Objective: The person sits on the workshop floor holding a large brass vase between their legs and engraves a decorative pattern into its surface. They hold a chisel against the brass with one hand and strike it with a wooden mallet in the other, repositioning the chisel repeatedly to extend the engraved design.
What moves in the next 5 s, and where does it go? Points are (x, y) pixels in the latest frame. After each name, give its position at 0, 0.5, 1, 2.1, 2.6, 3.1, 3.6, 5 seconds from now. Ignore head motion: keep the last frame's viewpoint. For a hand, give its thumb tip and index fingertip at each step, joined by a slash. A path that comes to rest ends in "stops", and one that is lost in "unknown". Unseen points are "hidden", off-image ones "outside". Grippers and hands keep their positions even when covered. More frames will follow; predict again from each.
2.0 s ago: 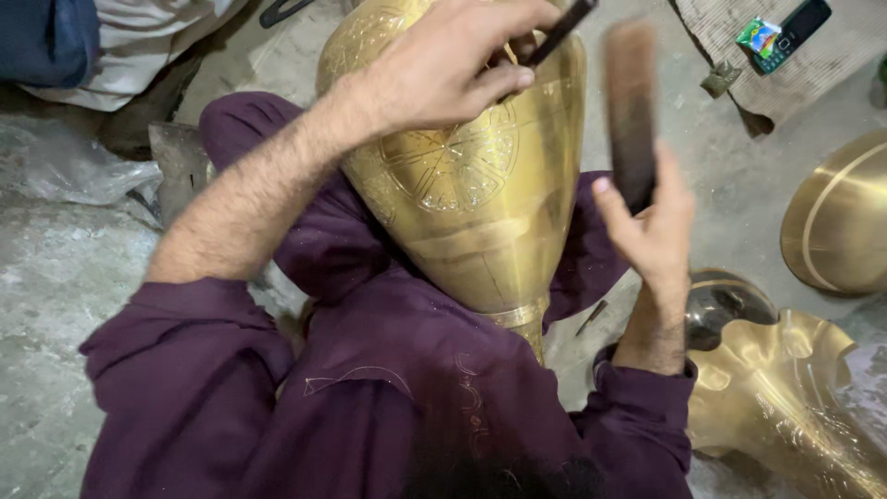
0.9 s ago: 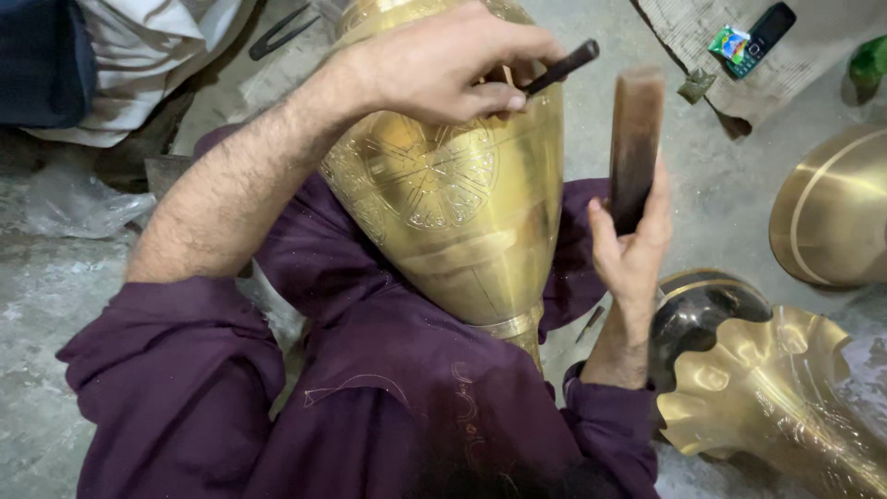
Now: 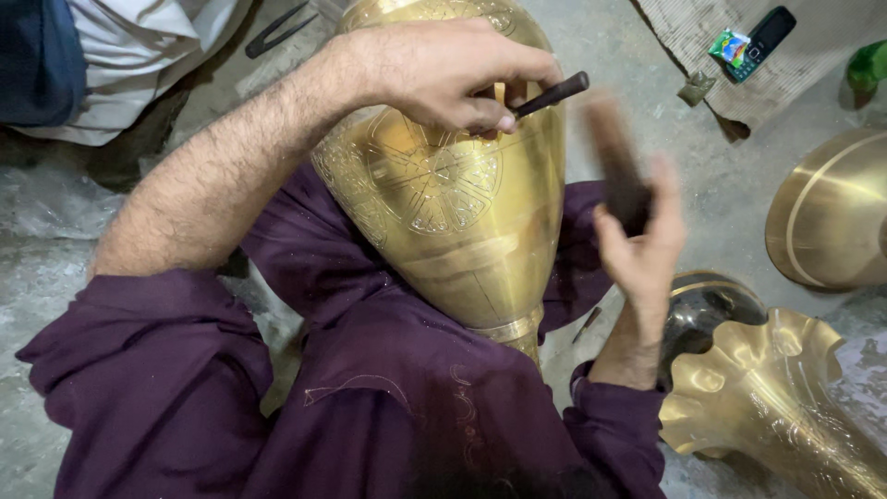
dark metal chisel: (541, 100) (540, 104) (523, 94) (529, 92) (537, 115) (534, 131) (429, 17) (562, 94)
wooden mallet stick: (617, 159) (634, 122) (633, 90) (700, 86) (744, 111) (632, 170) (685, 166) (640, 185)
left hand: (513, 129)/(555, 92) (513, 132)/(552, 93) (498, 125)/(531, 78) (506, 125)/(539, 73) (510, 145)/(546, 105) (501, 157)/(544, 127) (439, 49)/(438, 7) (534, 122)/(574, 77)
right hand: (603, 208)/(658, 159) (634, 173)/(690, 122) (660, 141)/(713, 81) (654, 135)/(714, 69) (633, 168)/(712, 126) (615, 195)/(673, 154) (618, 205)/(662, 177) (587, 223)/(624, 186)

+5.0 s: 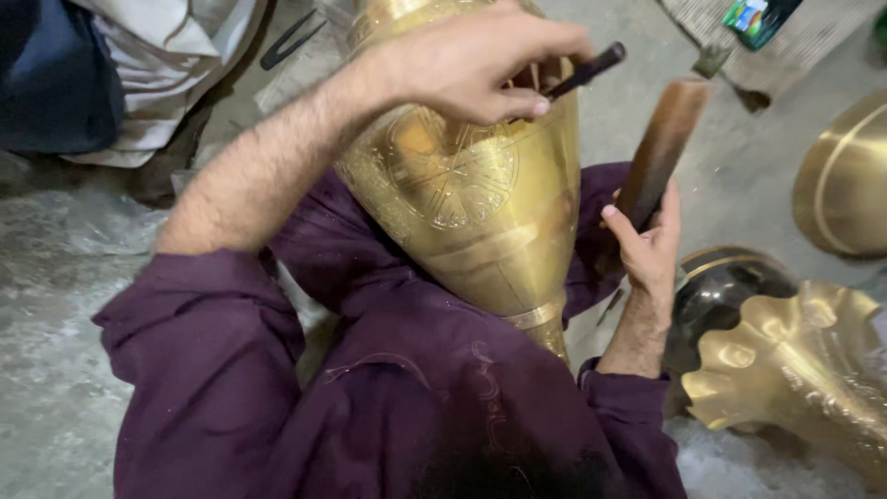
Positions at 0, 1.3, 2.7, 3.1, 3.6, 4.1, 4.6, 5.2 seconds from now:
dark metal chisel: (574, 79) (559, 125) (490, 76) (526, 83) (551, 121) (553, 145) (552, 122) (420, 17)
wooden mallet stick: (657, 164) (685, 168) (711, 70) (666, 78) (663, 156) (610, 178) (647, 167) (714, 172)
left hand: (547, 110)/(586, 61) (522, 149)/(571, 118) (485, 111)/(478, 54) (504, 123)/(529, 67) (513, 148)/(550, 112) (517, 161)/(574, 144) (519, 139)/(563, 110) (434, 22)/(436, 7)
right hand: (605, 206)/(641, 166) (609, 211)/(677, 177) (660, 115)/(689, 44) (671, 119)/(722, 46) (617, 198)/(674, 150) (595, 222)/(646, 175) (608, 204)/(690, 161) (630, 189)/(690, 148)

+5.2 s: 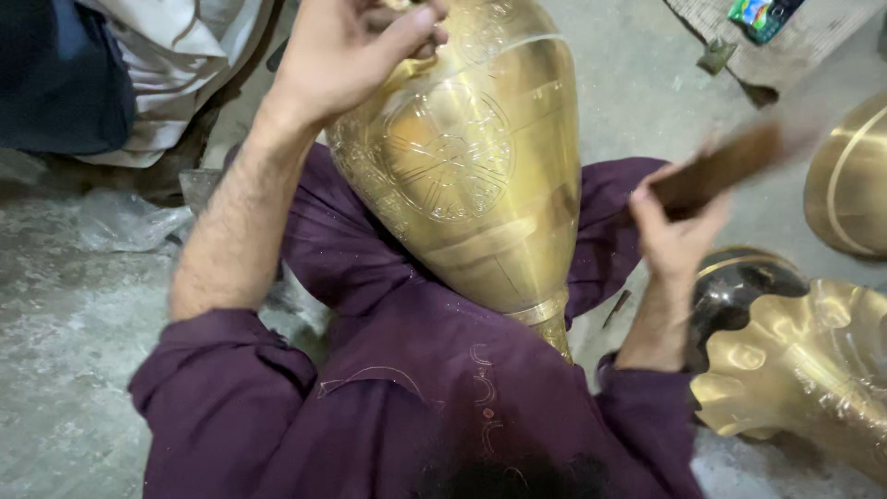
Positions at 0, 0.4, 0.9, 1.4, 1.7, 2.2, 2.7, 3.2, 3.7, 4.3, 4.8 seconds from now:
dark metal chisel: (420, 14) (449, 21) (455, 39) (560, 55) (569, 92) (572, 98) (562, 80) (551, 53) (537, 34) (507, 16) (480, 6)
wooden mallet stick: (721, 169) (692, 133) (616, 76) (676, 126) (642, 144) (723, 133) (683, 99) (742, 28) (719, 16) outside outside
left hand: (434, 19)/(436, 4) (462, 40)/(461, 29) (460, 50)/(448, 5) (533, 97)/(568, 46) (529, 122)/(593, 100) (528, 123)/(587, 104) (528, 109)/(584, 75) (521, 88)/(565, 45) (511, 75)/(541, 19) (493, 58)/outside (479, 56)/outside
right hand: (634, 187)/(695, 145) (626, 206)/(656, 186) (648, 161)/(678, 100) (618, 207)/(650, 170) (621, 207)/(664, 166) (634, 193)/(691, 151) (663, 171)/(711, 134) (665, 120)/(725, 50) (671, 109)/(705, 32) (691, 43)/outside outside

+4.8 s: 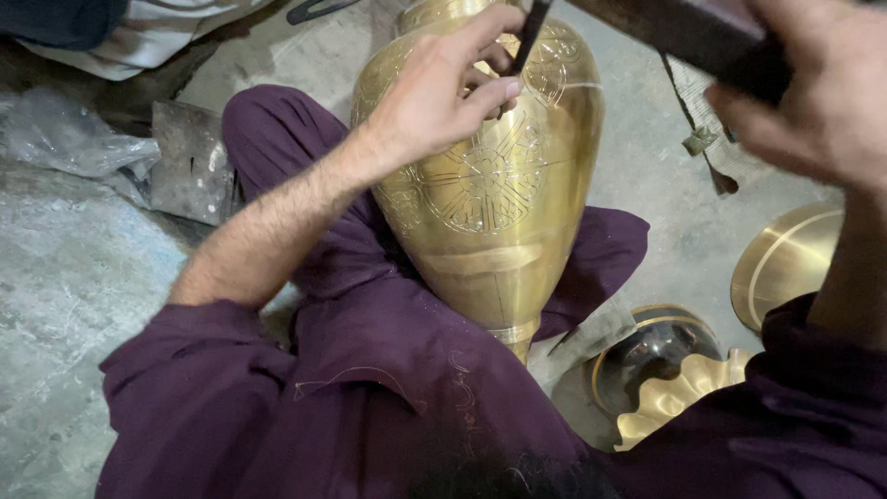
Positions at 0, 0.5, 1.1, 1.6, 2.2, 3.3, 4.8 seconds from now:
dark metal chisel: (529, 33) (498, 41) (484, 51) (499, 64) (531, 62) (567, 114) (476, 55)
wooden mallet stick: (686, 35) (757, 12) hidden hidden (736, 65) (719, 132) (629, 111)
left hand: (515, 79)/(530, 25) (499, 83)/(493, 25) (489, 87)/(476, 37) (503, 90)/(496, 26) (515, 101)/(533, 36) (534, 136)/(584, 99) (481, 73)/(476, 34)
right hand: (721, 90)/(738, 26) (698, 40)/(719, 24) unknown

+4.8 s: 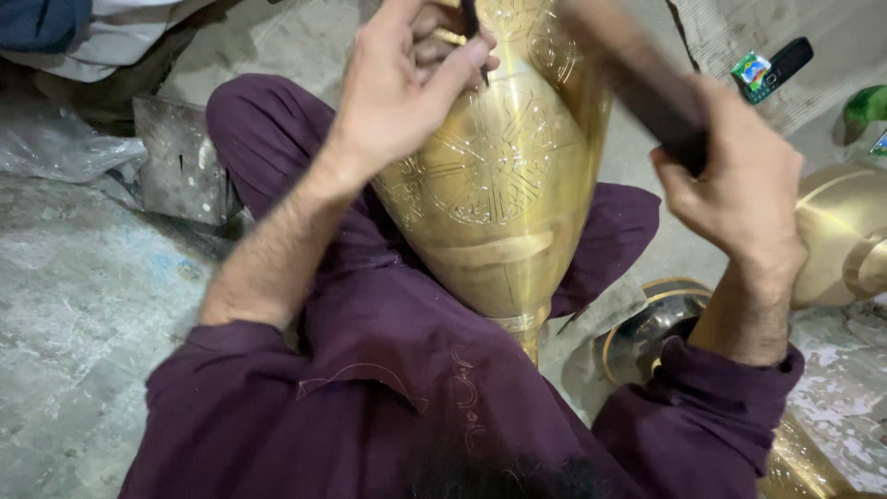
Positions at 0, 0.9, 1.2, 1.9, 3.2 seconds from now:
dark metal chisel: (473, 28) (438, 63) (446, 66) (446, 46) (493, 13)
wooden mallet stick: (640, 80) (601, 7) (429, 19) outside hidden
left hand: (479, 48)/(471, 5) (469, 82)/(434, 54) (464, 81)/(436, 59) (469, 72)/(445, 39) (496, 53)/outside
right hand: (661, 148)/(699, 75) (706, 45)/outside (700, 37)/outside (706, 16)/outside outside

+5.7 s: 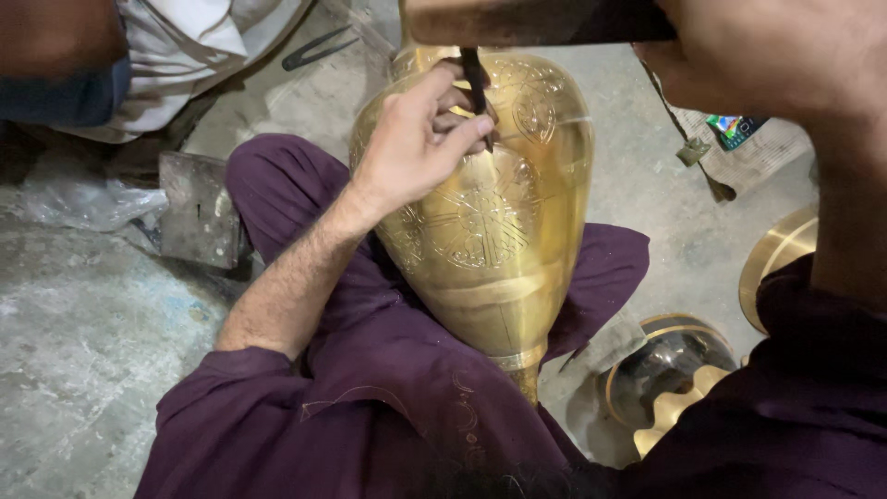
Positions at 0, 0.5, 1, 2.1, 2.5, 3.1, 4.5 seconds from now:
dark metal chisel: (475, 87) (492, 84) (516, 84) (522, 92) (538, 103) (548, 126) (545, 88)
wooden mallet stick: hidden (650, 19) (679, 39) (708, 54) (710, 74) (680, 119) (716, 125)
left hand: (482, 118)/(477, 80) (499, 115)/(495, 59) (507, 123)/(517, 64) (510, 134)/(541, 71) (519, 140)/(557, 90) (520, 157)/(572, 116) (524, 123)/(556, 68)

